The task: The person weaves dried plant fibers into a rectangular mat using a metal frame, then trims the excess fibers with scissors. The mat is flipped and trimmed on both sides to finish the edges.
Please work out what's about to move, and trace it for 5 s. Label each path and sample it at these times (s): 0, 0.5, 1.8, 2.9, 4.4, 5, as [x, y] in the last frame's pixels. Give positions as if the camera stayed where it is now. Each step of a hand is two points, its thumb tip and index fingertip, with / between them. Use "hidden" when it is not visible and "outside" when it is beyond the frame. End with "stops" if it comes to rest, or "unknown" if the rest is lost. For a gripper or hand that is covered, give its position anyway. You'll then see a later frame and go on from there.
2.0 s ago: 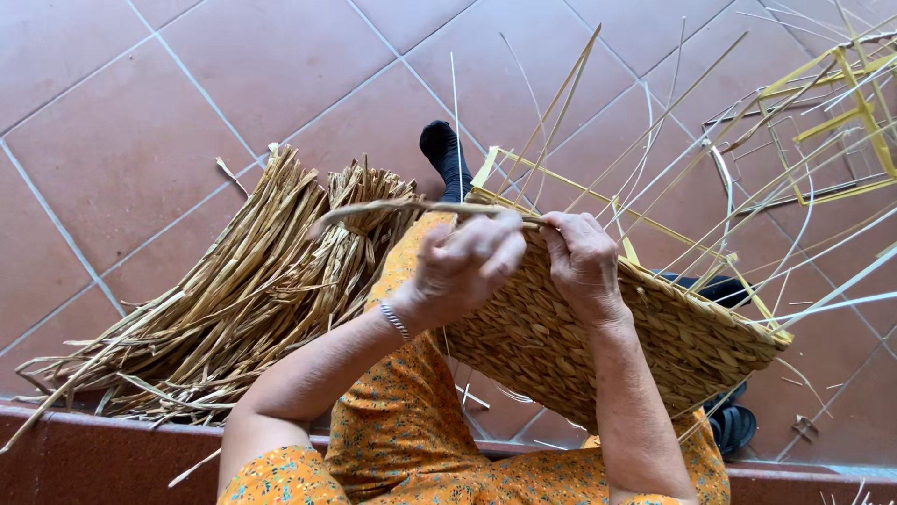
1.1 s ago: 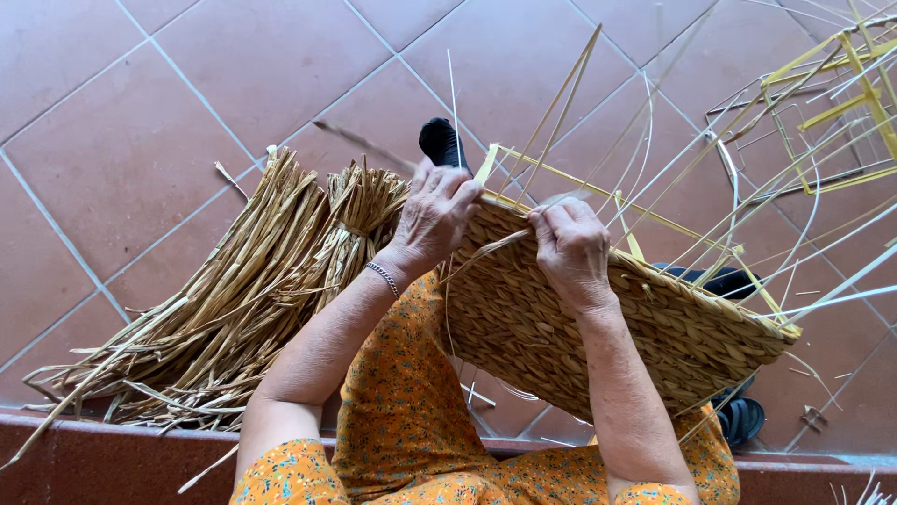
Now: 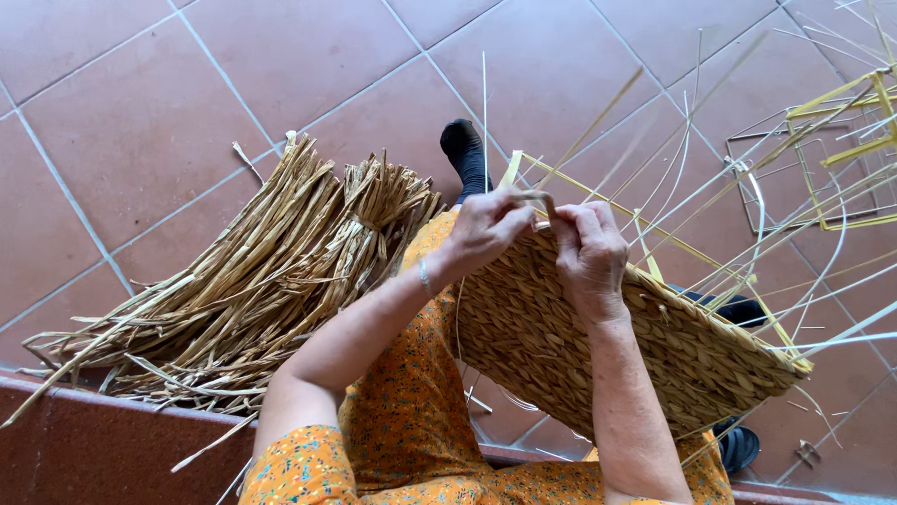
woven fiber mat on metal frame: [617, 330] [618, 321] [645, 311] [644, 289] [668, 294] [662, 295]
left hand: [532, 213]/[529, 215] [502, 204]/[491, 200] [517, 175]/[527, 183] [514, 162]/[517, 146] [534, 149]/[547, 160] [520, 139]/[522, 151]
right hand: [557, 216]/[560, 211] [541, 204]/[550, 212] [554, 185]/[555, 177] [549, 168]/[545, 151] [511, 190]/[544, 158] [532, 189]/[559, 151]

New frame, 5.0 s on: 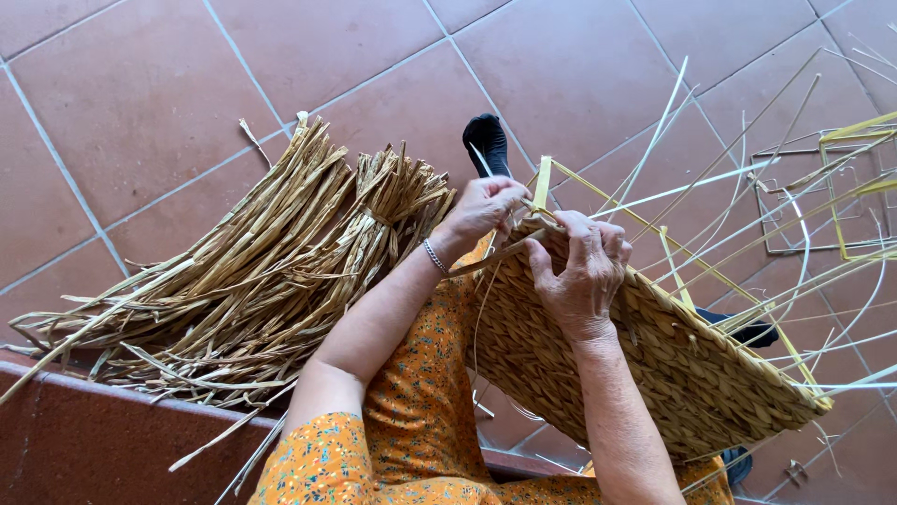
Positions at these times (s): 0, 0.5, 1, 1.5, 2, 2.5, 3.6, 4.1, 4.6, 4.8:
woven fiber mat on metal frame: [638, 348] [649, 358] [645, 358] [646, 351] [626, 338] [632, 341] [650, 373] [647, 439] [656, 442] [666, 444]
left hand: [523, 187]/[524, 197] [501, 220]/[503, 217] [528, 231]/[522, 201] [523, 194]/[523, 185] [538, 193]/[537, 197] [544, 193]/[554, 211] [548, 203]/[557, 208] [467, 288]/[481, 291] [419, 320]/[438, 348] [418, 307]/[450, 332]
right hand: [531, 243]/[557, 216] [555, 225]/[556, 207] [554, 225]/[552, 206] [556, 230]/[564, 200] [561, 203]/[563, 205] [568, 196]/[563, 196] [795, 461]/[816, 461] [812, 465]/[817, 452] [829, 428]/[828, 420] [822, 438]/[814, 426]

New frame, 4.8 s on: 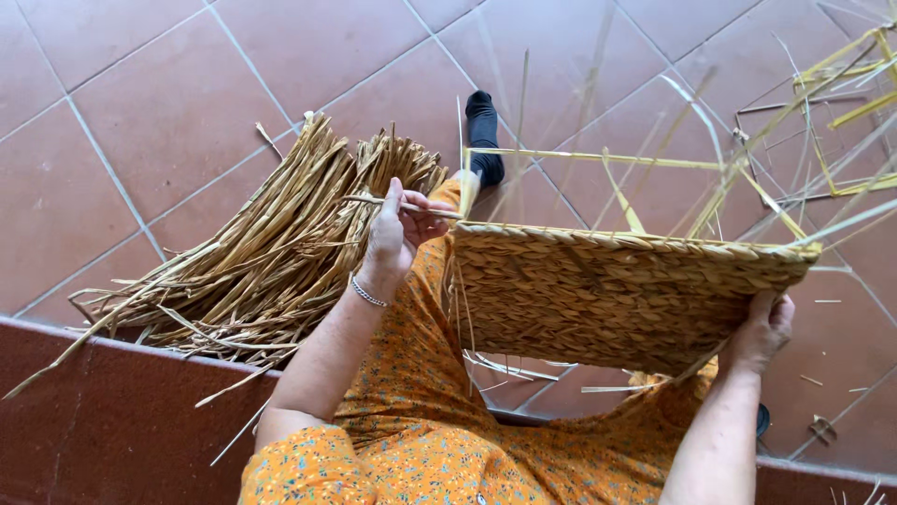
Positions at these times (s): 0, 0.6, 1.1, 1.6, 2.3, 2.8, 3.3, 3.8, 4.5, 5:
woven fiber mat on metal frame: [617, 288] [620, 265] [600, 310] [594, 329] [593, 323] [578, 328] [582, 332] [581, 315] [577, 294] [580, 292]
left hand: [391, 183]/[419, 203] [514, 168]/[514, 144] [480, 252]/[482, 246] [478, 280]/[471, 275] [476, 272]/[473, 271] [499, 314]/[530, 244] [594, 301]/[586, 265] [549, 267]/[550, 260] [485, 289]/[486, 281] [482, 289]/[486, 270]
right hand: [773, 280]/[768, 274] [797, 273]/[781, 259] [757, 340]/[742, 319] [742, 356]/[725, 337] [743, 353]/[732, 337] [595, 348]/[660, 313] [523, 296]/[545, 262] [541, 297]/[550, 284] [526, 291]/[528, 285] [528, 287]/[535, 298]

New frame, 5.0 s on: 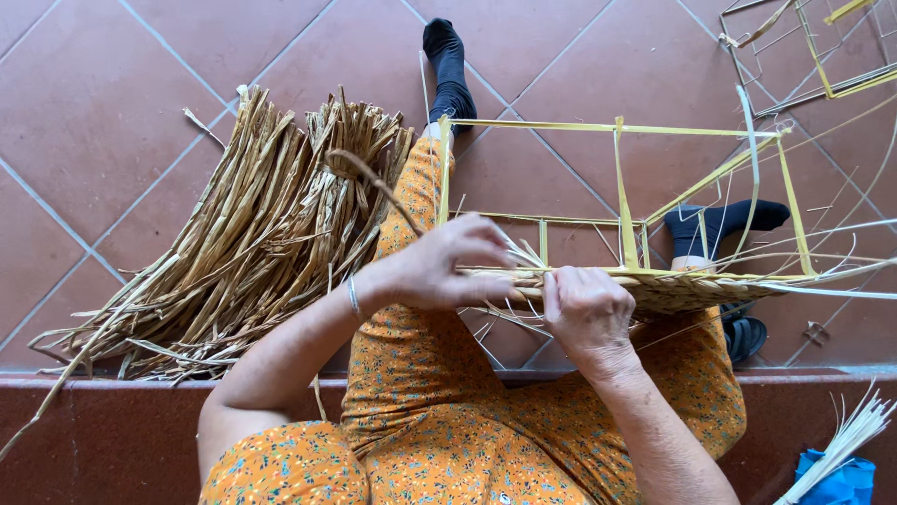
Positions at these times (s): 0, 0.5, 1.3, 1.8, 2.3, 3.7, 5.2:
woven fiber mat on metal frame: [614, 278] [614, 282] [623, 294] [646, 315] [652, 313] [666, 341] [652, 336]
left hand: [501, 294]/[501, 269] [534, 265]/[541, 263] [539, 150]/[545, 147] [536, 230]/[544, 185] [507, 296]/[506, 276] [799, 341]/[785, 263] [749, 332]/[752, 325]
right hand: [549, 275]/[559, 287] [554, 282]/[564, 280] [611, 300]/[630, 274] [646, 312]/[656, 304] [571, 301]/[574, 281] outside [769, 333]/[761, 326]

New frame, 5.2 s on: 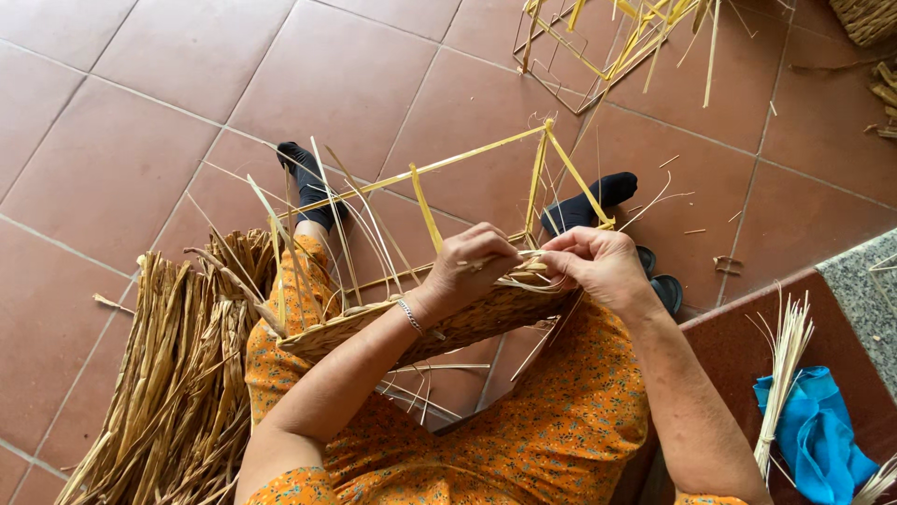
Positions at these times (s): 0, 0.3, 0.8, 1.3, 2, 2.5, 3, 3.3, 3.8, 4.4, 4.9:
woven fiber mat on metal frame: [448, 302] [446, 304] [442, 301] [448, 298] [461, 288] [465, 293] [459, 300] [457, 298] [463, 304] [453, 304] [459, 309]
left hand: [518, 260]/[514, 252] [514, 278]/[518, 266] [519, 236]/[527, 225] [524, 248]/[532, 246] [492, 156]/[492, 156] [490, 230]/[478, 217] [488, 258]/[475, 236] [508, 270]/[509, 261] [514, 266]/[520, 241] [417, 293]/[405, 259] [311, 369]/[293, 358]
right hand: [548, 255]/[543, 252] [540, 256]/[546, 254] [543, 250]/[556, 252] [618, 195]/[633, 205] [580, 241]/[598, 211] [588, 229]/[595, 208] [598, 218]/[604, 207] [592, 234]/[595, 208] [593, 235]/[612, 214] [565, 250]/[570, 247] [574, 291]/[576, 282]

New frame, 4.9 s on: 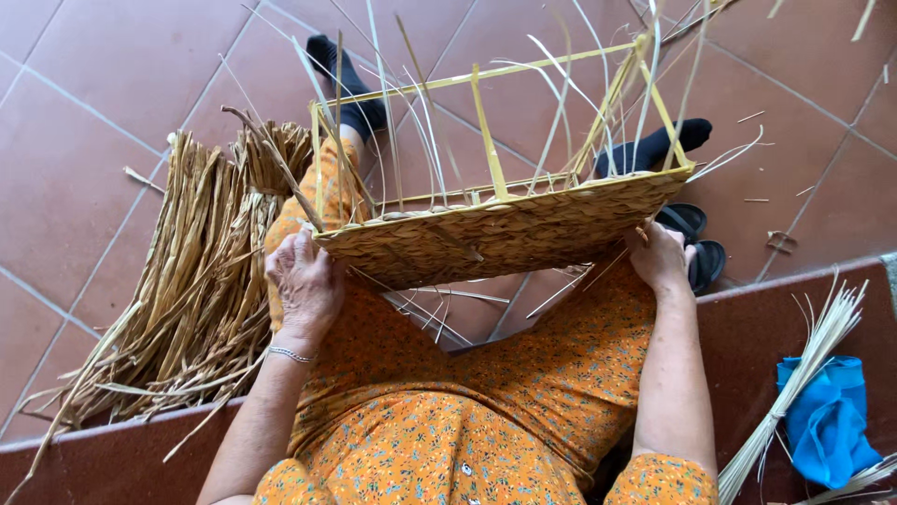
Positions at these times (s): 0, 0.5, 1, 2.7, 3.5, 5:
woven fiber mat on metal frame: [502, 224] [480, 87] [471, 45] hidden [471, 209] [489, 201]
black-handled scissors: hidden hidden hidden [601, 494] [729, 475] [538, 347]
left hand: [344, 260]/[327, 246] [318, 83]/[311, 76] [331, 61]/[352, 76] unknown
right hand: [626, 226]/[629, 218] [612, 110]/[619, 90] [594, 82]/[585, 90] outside [688, 490]/[709, 466] [530, 389]/[559, 338]

